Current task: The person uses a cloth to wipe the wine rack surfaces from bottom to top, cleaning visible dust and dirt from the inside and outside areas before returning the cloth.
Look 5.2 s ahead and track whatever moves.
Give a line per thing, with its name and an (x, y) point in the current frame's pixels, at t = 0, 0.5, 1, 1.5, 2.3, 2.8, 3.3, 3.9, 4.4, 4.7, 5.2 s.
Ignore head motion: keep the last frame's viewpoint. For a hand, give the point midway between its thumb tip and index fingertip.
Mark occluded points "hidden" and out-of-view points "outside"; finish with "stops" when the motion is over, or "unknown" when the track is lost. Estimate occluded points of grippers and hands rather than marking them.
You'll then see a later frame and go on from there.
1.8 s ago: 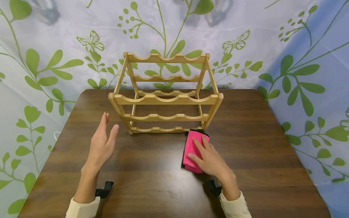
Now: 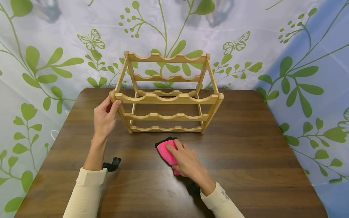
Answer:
pink and black cloth: (170, 154) (165, 156) (140, 130) (129, 118) (128, 111) (129, 109) (130, 109) (136, 110) (144, 111) (150, 111) (157, 110)
right hand: (171, 157) (166, 157) (144, 139) (136, 127) (134, 118) (136, 115) (138, 114) (145, 115) (152, 115) (159, 116) (164, 113)

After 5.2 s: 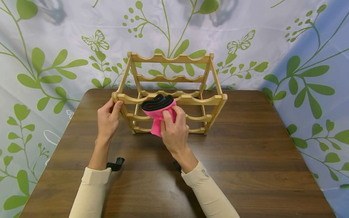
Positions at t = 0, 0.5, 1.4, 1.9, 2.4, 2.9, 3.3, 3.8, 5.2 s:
pink and black cloth: (159, 111) (165, 110) (173, 111) (179, 109) (191, 108) (207, 113) (215, 111) (210, 108) (172, 122)
left hand: (123, 98) (123, 98) (122, 96) (123, 94) (123, 93) (124, 99) (124, 105) (124, 103) (124, 99)
right hand: (166, 113) (171, 113) (180, 113) (186, 110) (197, 111) (213, 116) (218, 109) (206, 109) (177, 127)

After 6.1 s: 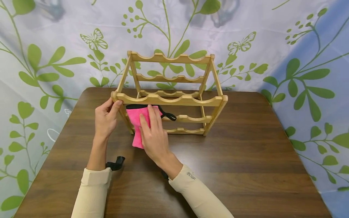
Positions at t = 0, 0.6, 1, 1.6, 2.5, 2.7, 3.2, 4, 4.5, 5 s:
pink and black cloth: (143, 121) (142, 119) (142, 118) (142, 118) (148, 117) (150, 117) (155, 118) (156, 118) (162, 118) (165, 119)
right hand: (141, 121) (136, 124) (140, 118) (141, 119) (149, 122) (151, 121) (156, 121) (159, 121) (165, 120) (167, 121)

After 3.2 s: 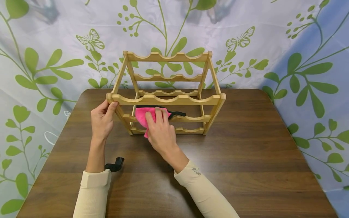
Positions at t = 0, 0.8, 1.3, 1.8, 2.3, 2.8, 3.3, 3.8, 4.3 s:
pink and black cloth: (152, 117) (153, 118) (160, 118) (162, 118) (163, 119) (169, 119) (173, 119) (182, 120) (185, 120)
right hand: (153, 121) (156, 120) (162, 120) (165, 120) (168, 121) (172, 120) (176, 119) (185, 120) (189, 121)

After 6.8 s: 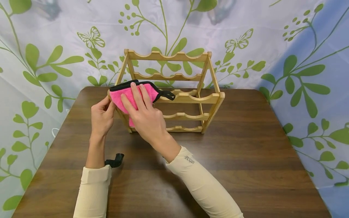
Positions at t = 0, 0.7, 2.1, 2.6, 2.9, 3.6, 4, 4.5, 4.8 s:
pink and black cloth: (134, 99) (133, 98) (135, 98) (136, 99) (137, 98) (141, 98) (145, 98) (150, 99) (154, 100)
right hand: (130, 101) (128, 97) (133, 99) (134, 101) (135, 101) (137, 100) (141, 101) (149, 102) (153, 103)

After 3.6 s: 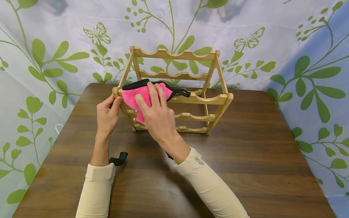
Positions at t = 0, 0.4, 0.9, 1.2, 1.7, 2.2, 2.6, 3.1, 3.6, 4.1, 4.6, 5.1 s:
pink and black cloth: (146, 97) (150, 97) (155, 98) (159, 99) (169, 100) (171, 98) (173, 98) (180, 99) (187, 100) (190, 101) (197, 103) (234, 104)
right hand: (142, 100) (146, 101) (154, 101) (158, 102) (166, 105) (171, 103) (175, 103) (182, 102) (189, 103) (194, 104) (200, 105) (238, 100)

